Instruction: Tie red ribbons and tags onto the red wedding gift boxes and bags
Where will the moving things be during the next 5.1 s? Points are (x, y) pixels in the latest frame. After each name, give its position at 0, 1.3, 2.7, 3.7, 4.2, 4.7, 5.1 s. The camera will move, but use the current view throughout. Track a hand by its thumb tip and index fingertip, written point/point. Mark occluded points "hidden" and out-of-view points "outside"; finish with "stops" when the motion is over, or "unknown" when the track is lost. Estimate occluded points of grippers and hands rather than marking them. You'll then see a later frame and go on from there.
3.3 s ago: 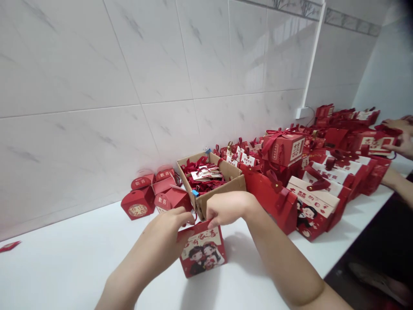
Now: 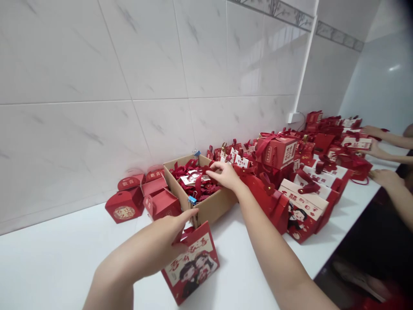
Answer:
red gift bag with cartoon couple: (192, 265) (190, 267) (182, 234) (192, 245) (189, 214) (182, 234) (184, 230)
red ribbon handle: hidden (217, 168) (226, 199) (198, 206) (197, 175) (185, 186) (186, 187)
left hand: (179, 239)/(199, 213) (183, 243)/(201, 227) (175, 201)/(173, 188) (180, 203)/(167, 167) (172, 189)/(158, 174) (190, 201)/(172, 195) (192, 198)/(184, 191)
right hand: (207, 172)/(210, 173) (218, 160)/(220, 160) (223, 196)/(219, 199) (195, 206)/(191, 191) (191, 177)/(198, 179) (179, 195)/(192, 189) (184, 195)/(199, 186)

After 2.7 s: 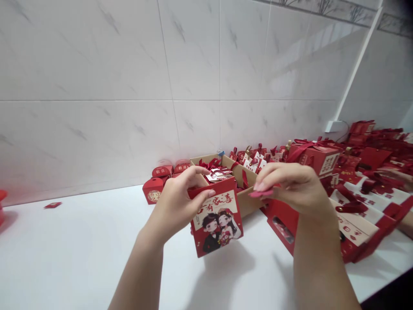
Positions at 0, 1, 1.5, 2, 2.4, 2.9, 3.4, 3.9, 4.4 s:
red gift bag with cartoon couple: (216, 218) (234, 225) (223, 202) (218, 217) (220, 214) (211, 209) (203, 201) (227, 226) (238, 219)
red ribbon handle: (265, 193) (238, 195) (230, 169) (222, 177) (223, 178) (219, 179) (223, 184) (257, 175) (292, 240)
left hand: (212, 188)/(210, 177) (222, 189)/(218, 155) (212, 177)/(202, 162) (226, 191)/(210, 183) (227, 188)/(220, 181) (218, 183)/(209, 184) (203, 169)/(190, 176) (237, 203)/(230, 201) (232, 231)/(253, 244)
right hand: (260, 191)/(260, 192) (234, 194)/(233, 180) (226, 170)/(230, 174) (218, 183)/(227, 181) (223, 184)/(234, 179) (227, 181)/(222, 177) (239, 191)/(246, 197) (271, 150)/(281, 142) (260, 216)/(256, 208)

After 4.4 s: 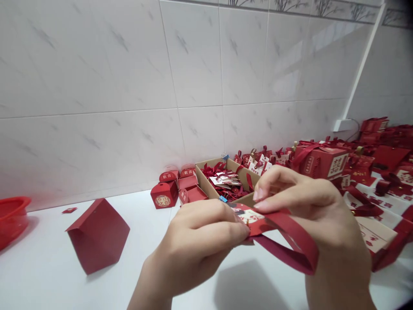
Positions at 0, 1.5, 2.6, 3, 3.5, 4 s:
red gift bag with cartoon couple: (244, 222) (227, 236) (224, 220) (207, 233) (194, 239) (199, 196)
red ribbon handle: (297, 243) (260, 222) (245, 196) (220, 195) (211, 190) hidden
left hand: (238, 234)/(259, 247) (231, 216)/(224, 214) (219, 204)/(225, 200) (208, 207)/(209, 202) (197, 204)/(194, 201) unknown
right hand: (265, 219)/(260, 211) (250, 220)/(233, 212) (232, 208)/(229, 204) (212, 212)/(216, 209) (201, 215)/(204, 199) (219, 203)/(221, 182)

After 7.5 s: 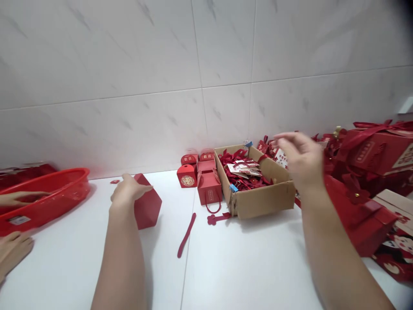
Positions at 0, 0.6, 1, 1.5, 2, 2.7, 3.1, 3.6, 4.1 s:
plain red gift bag: (146, 203) (223, 243) (242, 239) (251, 223) (249, 228) (246, 231) (245, 234) (245, 236) (243, 237)
white wedding tag with couple picture: (240, 167) (240, 167) (240, 152) (284, 125) (272, 196) (259, 218) (244, 226) (241, 227) (241, 228)
left hand: (150, 179)/(135, 173) (218, 222)/(221, 217) (234, 219)/(235, 201) (242, 208)/(238, 199) (231, 209)/(232, 215) (223, 212)/(232, 202) (216, 208)/(227, 201) (213, 208)/(230, 182) (213, 208)/(230, 188)
right hand: (278, 142)/(270, 140) (242, 175)/(243, 172) (252, 158)/(246, 155) (275, 145)/(302, 119) (272, 189)/(256, 175) (256, 211)/(265, 218) (243, 219)/(254, 222) stops

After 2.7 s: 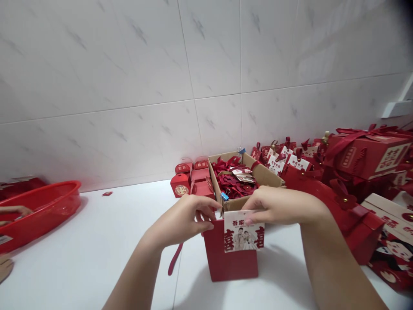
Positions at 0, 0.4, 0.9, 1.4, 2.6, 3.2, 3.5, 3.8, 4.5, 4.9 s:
plain red gift bag: (231, 246) (230, 249) (230, 250) (229, 251) (231, 253) (231, 258) (228, 253) stops
white wedding tag with couple picture: (244, 231) (230, 240) (226, 241) (227, 242) (228, 243) (228, 247) (223, 244) (220, 243) stops
red ribbon handle: hidden hidden hidden hidden hidden hidden hidden hidden (237, 166) (235, 187)
left hand: (212, 225)/(222, 214) (205, 221)/(216, 213) (202, 221)/(219, 193) (202, 221)/(219, 199) (211, 231)/(217, 236) (213, 232)/(214, 243) (210, 233)/(210, 241) stops
right hand: (245, 223)/(256, 229) (233, 231)/(244, 235) (231, 231)/(242, 233) (234, 231)/(244, 234) (235, 231)/(245, 234) (230, 195)/(227, 198) (222, 177)/(223, 174) (223, 180)/(225, 176) (230, 158)/(226, 153) (228, 174)/(219, 175)

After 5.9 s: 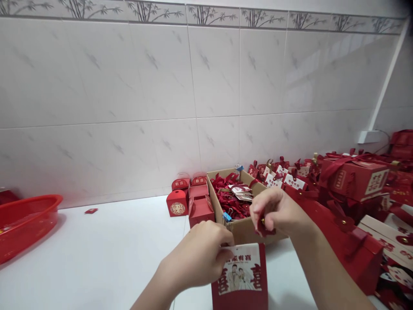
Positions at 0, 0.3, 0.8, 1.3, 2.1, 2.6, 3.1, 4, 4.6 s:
plain red gift bag: (240, 279) (247, 274) (235, 275) (238, 285) (238, 288) (235, 258) (236, 248) (239, 262) (206, 255)
white wedding tag with couple picture: (239, 269) (240, 260) (228, 262) (235, 264) (238, 273) (225, 271) (235, 268) (238, 262) (206, 242)
red ribbon handle: (263, 226) (274, 255) (255, 262) (248, 261) (246, 258) (251, 260) (257, 275) (247, 265) (225, 224)
left hand: (225, 253)/(225, 264) (225, 244)/(227, 253) (218, 246)/(227, 242) (225, 250)/(233, 243) (223, 261)/(242, 258) (256, 297)/(243, 263) outside/(256, 271) (242, 277)/(252, 261) (202, 228)/(202, 231)
right hand: (263, 228)/(253, 213) (274, 253)/(275, 255) (261, 261)/(257, 276) (248, 251)/(240, 265) (243, 257)/(252, 253) (243, 264)/(246, 263) (249, 279)/(245, 268) (239, 270)/(255, 263) (247, 240)/(251, 238)

